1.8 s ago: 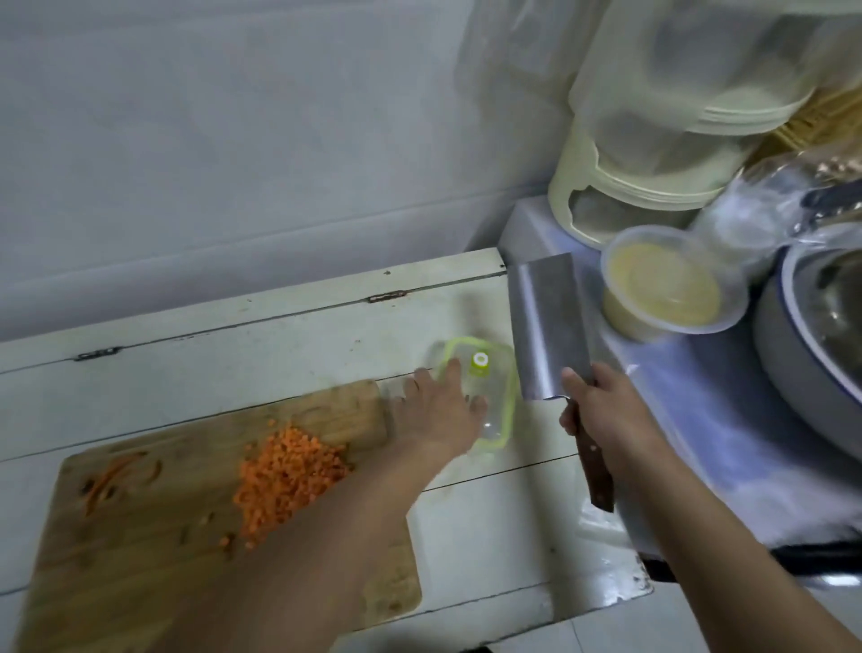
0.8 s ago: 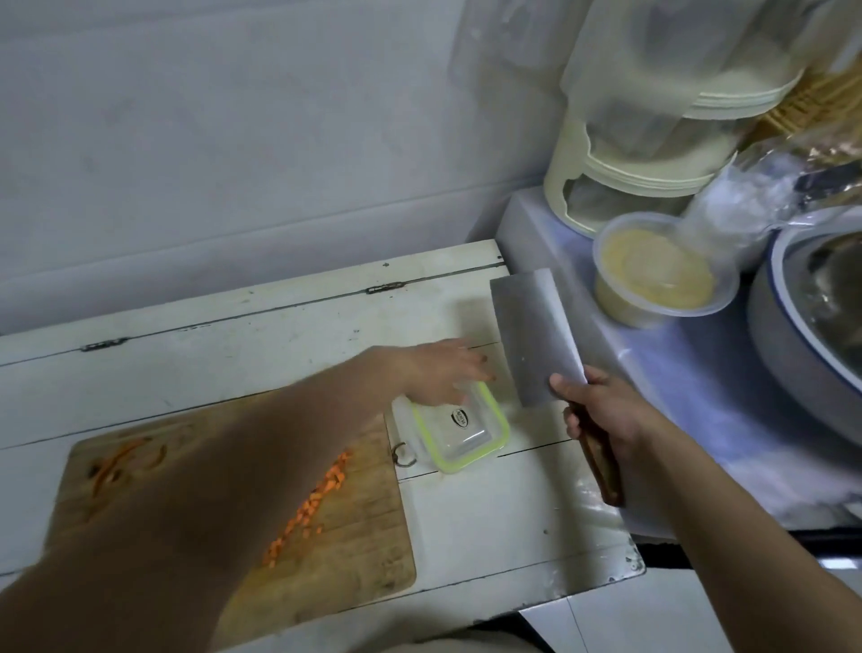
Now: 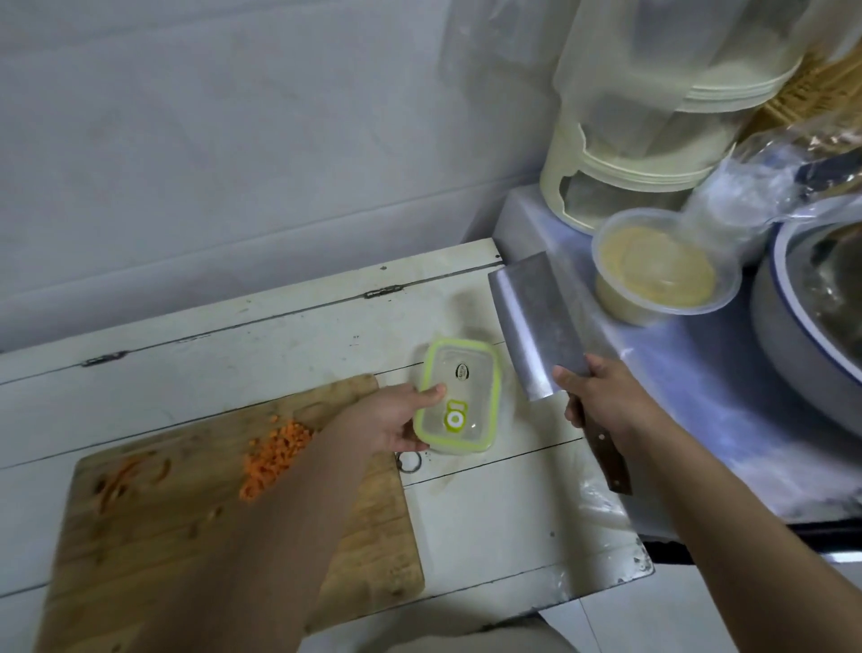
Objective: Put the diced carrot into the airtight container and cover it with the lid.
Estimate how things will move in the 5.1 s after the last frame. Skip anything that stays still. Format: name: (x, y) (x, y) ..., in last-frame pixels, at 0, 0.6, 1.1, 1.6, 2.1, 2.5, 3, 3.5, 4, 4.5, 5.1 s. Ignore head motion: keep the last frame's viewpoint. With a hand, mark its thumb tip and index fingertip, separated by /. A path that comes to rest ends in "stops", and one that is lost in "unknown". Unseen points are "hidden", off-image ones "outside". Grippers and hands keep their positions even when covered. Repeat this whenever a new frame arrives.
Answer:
cleaver with wooden handle: (547, 347) (545, 361) (544, 355) (560, 339) (538, 352) (473, 382) (396, 507) (347, 519) (361, 518) (490, 426) (487, 418)
clear lid with green rim: (458, 394) (457, 386) (452, 384) (462, 342) (357, 308) (316, 331) stops
clear glass container: (458, 403) (437, 386) stops
diced carrot: (276, 460) (276, 460) (276, 460) (276, 460) (276, 460) (276, 460) (276, 460) (257, 481) (265, 491) (461, 367) (467, 381)
left hand: (449, 388)/(440, 403) (386, 383)/(386, 405) (444, 401)/(429, 427) (422, 318)/(432, 310) (312, 307)/(297, 289) (273, 334)/(263, 322) (305, 511)/(283, 469) (317, 475)/(318, 446) (327, 477)/(336, 446) (462, 378)/(471, 362) (467, 371)/(464, 373)
right hand: (552, 366)/(558, 375) (554, 381)/(556, 387) (550, 373)/(550, 377) (566, 356)/(569, 367) (545, 374)/(546, 380) (484, 401)/(480, 409) (417, 526)/(417, 541) (350, 540)/(344, 540) (364, 543)/(357, 551) (491, 449)/(484, 454) (495, 445)/(488, 446)

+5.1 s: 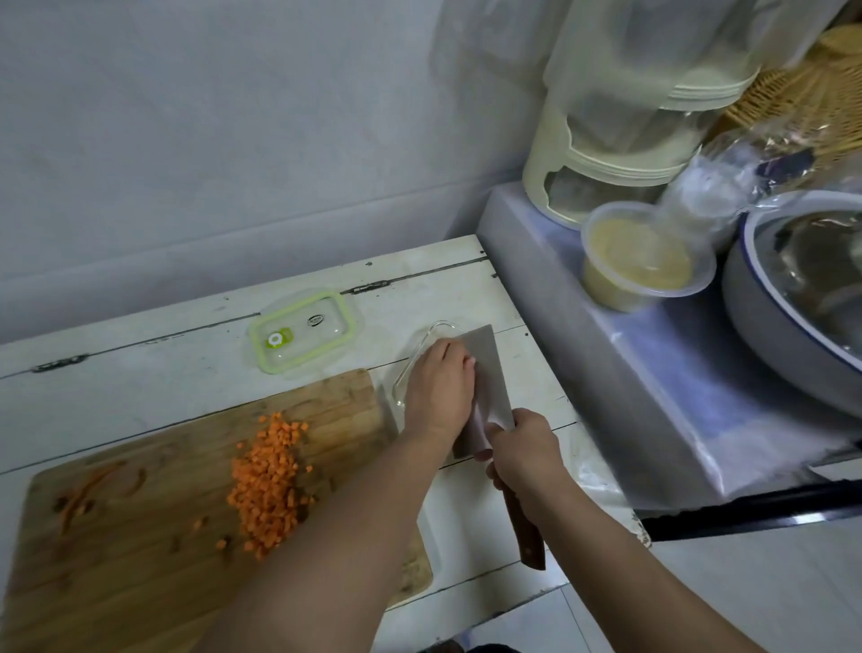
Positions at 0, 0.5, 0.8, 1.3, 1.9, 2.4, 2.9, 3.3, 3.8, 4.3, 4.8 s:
cleaver with wooden handle: (490, 404) (501, 407) (511, 399) (399, 512) (330, 552) (359, 540) (494, 417) (502, 419) (502, 417) (515, 425) (387, 483)
diced carrot: (465, 370) (448, 377) (439, 381) (439, 381) (439, 381) (439, 381) (455, 344) (443, 370) (443, 403) stops
left hand: (465, 360)/(461, 363) (448, 378)/(454, 362) (426, 341)/(429, 330) (219, 540)/(200, 512) (293, 494)/(287, 469) (330, 482)/(335, 476) (479, 361)/(475, 360) (468, 367)/(466, 368) (458, 360)/(462, 360) (450, 342)/(450, 338) (166, 542)/(170, 524)
right hand: (500, 430)/(493, 431) (517, 425)/(509, 428) (534, 423)/(519, 420) (425, 533)/(421, 548) (337, 581)/(326, 590) (360, 577)/(351, 586) (493, 452)/(485, 450) (515, 444)/(505, 445) (522, 442)/(508, 442) (539, 449)/(525, 447) (418, 504)/(414, 517)

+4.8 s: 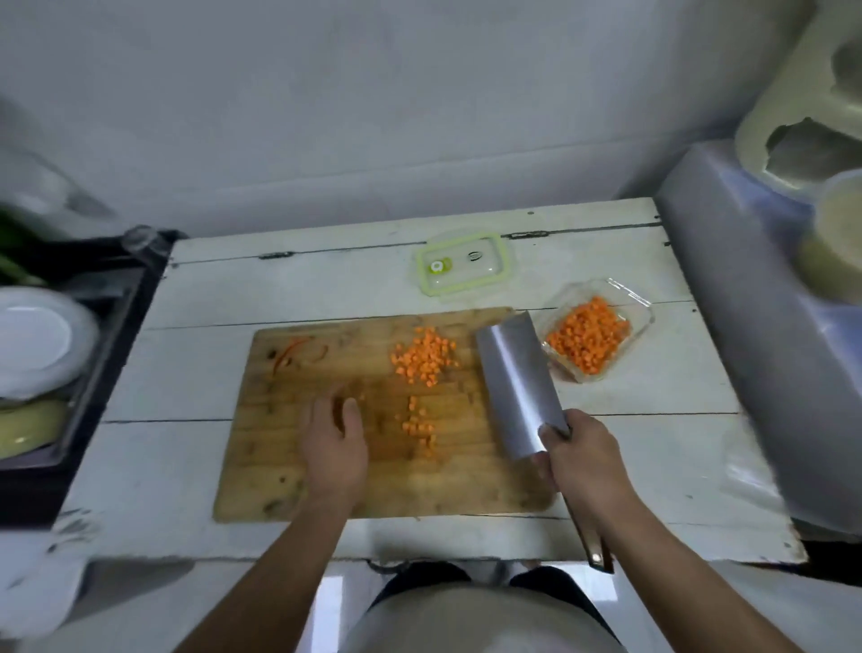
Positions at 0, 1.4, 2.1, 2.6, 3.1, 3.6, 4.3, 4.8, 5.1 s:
cleaver with wooden handle: (527, 407) (597, 358) (651, 329) (673, 334) (494, 357) (450, 374) (436, 407) (518, 383) (663, 352)
diced carrot: (587, 335) (615, 323) (594, 329) (582, 333) stops
left hand: (346, 398)/(344, 390) (600, 296)/(601, 283) (606, 320)/(611, 308) (567, 265)/(592, 280) (382, 338)/(393, 308) (367, 382)/(371, 358) (403, 357)/(386, 328) (499, 324)/(501, 296) (630, 301)/(650, 293)
right hand: (552, 433)/(548, 442) (598, 386)/(577, 371) (657, 353)/(645, 327) (685, 362)/(676, 344) (521, 374)/(513, 362) (489, 383)/(466, 380) (444, 424)/(444, 410) (522, 409)/(509, 388) (681, 373)/(664, 359)

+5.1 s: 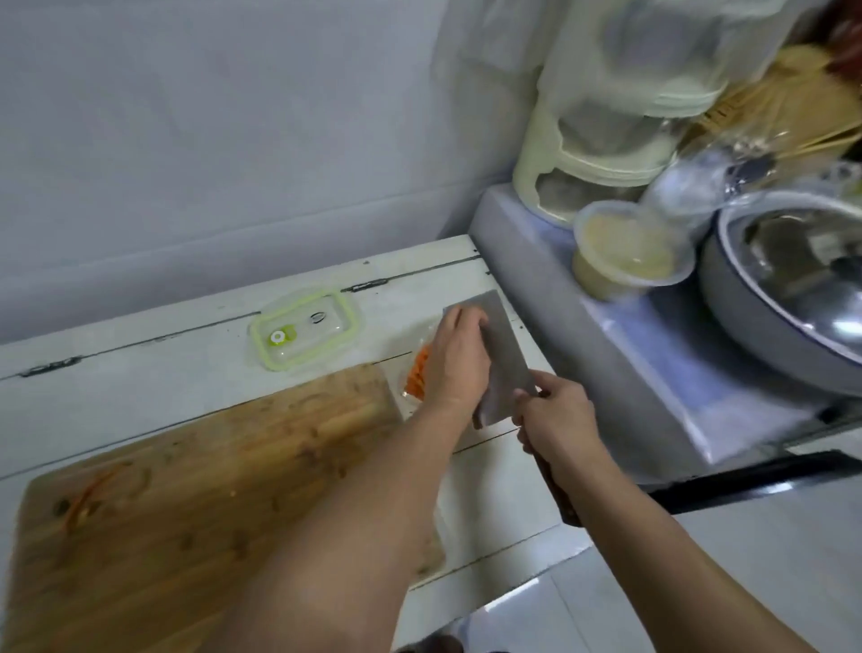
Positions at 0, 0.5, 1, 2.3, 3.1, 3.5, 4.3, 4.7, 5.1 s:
cleaver with wooden handle: (505, 380) (456, 394) (343, 483) (400, 434) (227, 529) (289, 482) (318, 452) stops
clear lid with green rim: (304, 329) (304, 329) (304, 329) (304, 329) (304, 329) (304, 329) (316, 318) (373, 304) (438, 365)
left hand: (469, 337)/(484, 327) (309, 388)/(316, 380) (232, 490)/(232, 487) (293, 488)/(308, 471) (143, 517)/(148, 468) (201, 423)/(209, 421) (309, 331)/(255, 303) (326, 323)/(332, 325) (410, 377)/(388, 386)
right hand: (524, 394)/(508, 387) (482, 416)/(465, 397) (379, 492)/(372, 486) (429, 446)/(423, 437) (290, 529)/(286, 523) (352, 499)/(353, 481) (357, 311)/(367, 294) (415, 263)/(419, 257) (470, 320)/(466, 307)

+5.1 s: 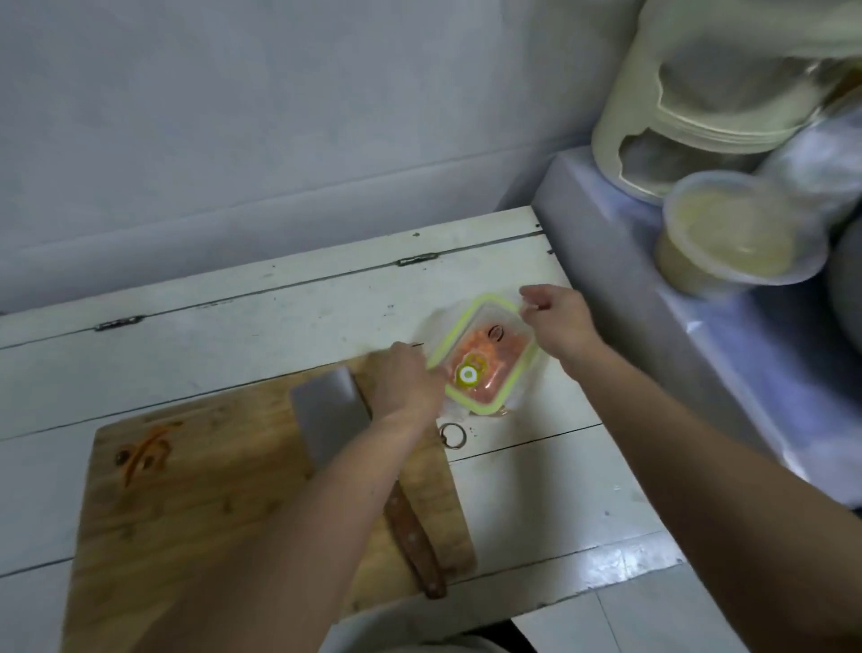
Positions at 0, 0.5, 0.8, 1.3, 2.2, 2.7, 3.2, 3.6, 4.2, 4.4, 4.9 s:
clear lid with green rim: (483, 354) (487, 355) (486, 355) (490, 354) (491, 361) (502, 373) stops
clear glass container: (483, 366) (483, 366) (483, 366) (493, 361) (493, 367) (503, 380) stops
diced carrot: (482, 364) (482, 364) (482, 364) (496, 359) (492, 365) (503, 376) stops
left hand: (451, 367)/(428, 374) (448, 367)/(457, 326) (509, 398)/(466, 343) (515, 400)/(481, 326) (470, 357)/(453, 338) (483, 390)/(448, 360) (465, 385)/(481, 370) (473, 387)/(446, 360) (478, 389)/(468, 378) (478, 388)/(469, 381) (481, 380)/(472, 381)
right hand: (524, 308)/(521, 292) (524, 317)/(516, 304) (522, 315)/(517, 301) (526, 315)/(516, 320) (523, 374)/(527, 370) (546, 373)/(561, 349) (554, 377)/(552, 370) (539, 381)/(544, 373) (537, 372)/(544, 377) (537, 369)/(547, 377) (549, 330)/(564, 326)

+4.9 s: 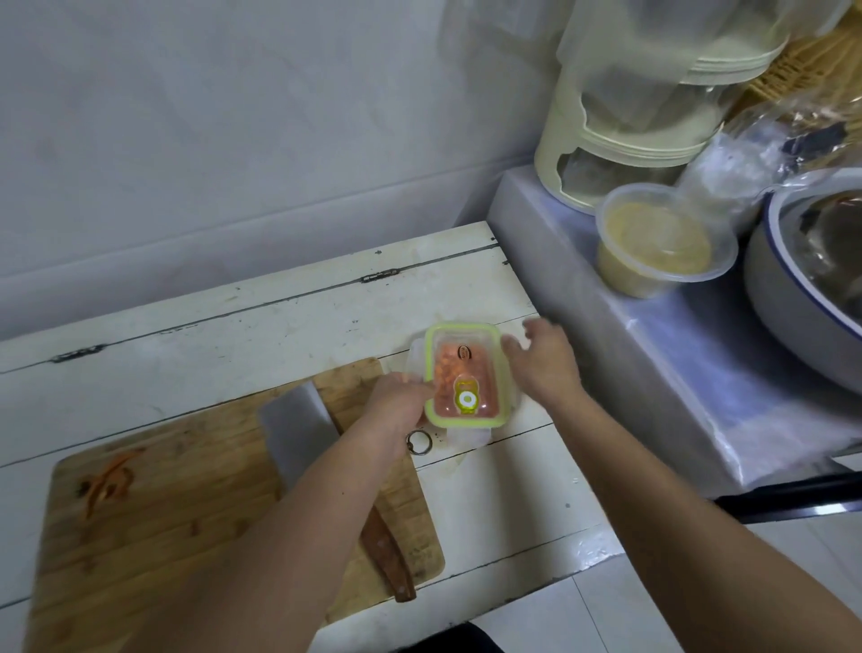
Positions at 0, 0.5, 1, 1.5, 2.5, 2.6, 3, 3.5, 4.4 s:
clear lid with green rim: (466, 374) (468, 376) (469, 374) (470, 373) (468, 367) (468, 368) (470, 367) (465, 367) (422, 276)
clear glass container: (466, 382) (469, 383) (470, 382) (470, 380) (469, 376) (468, 377) (470, 376) (466, 376) (424, 286)
diced carrot: (466, 380) (466, 382) (467, 379) (468, 378) (466, 370) (465, 370) (469, 369) (463, 371) (415, 283)
left hand: (442, 386)/(434, 387) (440, 380)/(426, 382) (440, 377)/(427, 375) (483, 416)/(436, 358) (471, 415)/(444, 344) (471, 415)/(444, 341) (470, 412)/(456, 332) (430, 387)/(424, 388) (298, 411)/(307, 387)
right hand: (503, 335)/(518, 330) (459, 311)/(468, 324) (469, 307)/(477, 316) (476, 306)/(482, 318) (490, 414)/(475, 324) (489, 415)/(474, 323) (486, 416)/(469, 321) (512, 363)/(518, 378) (456, 312)/(421, 265)

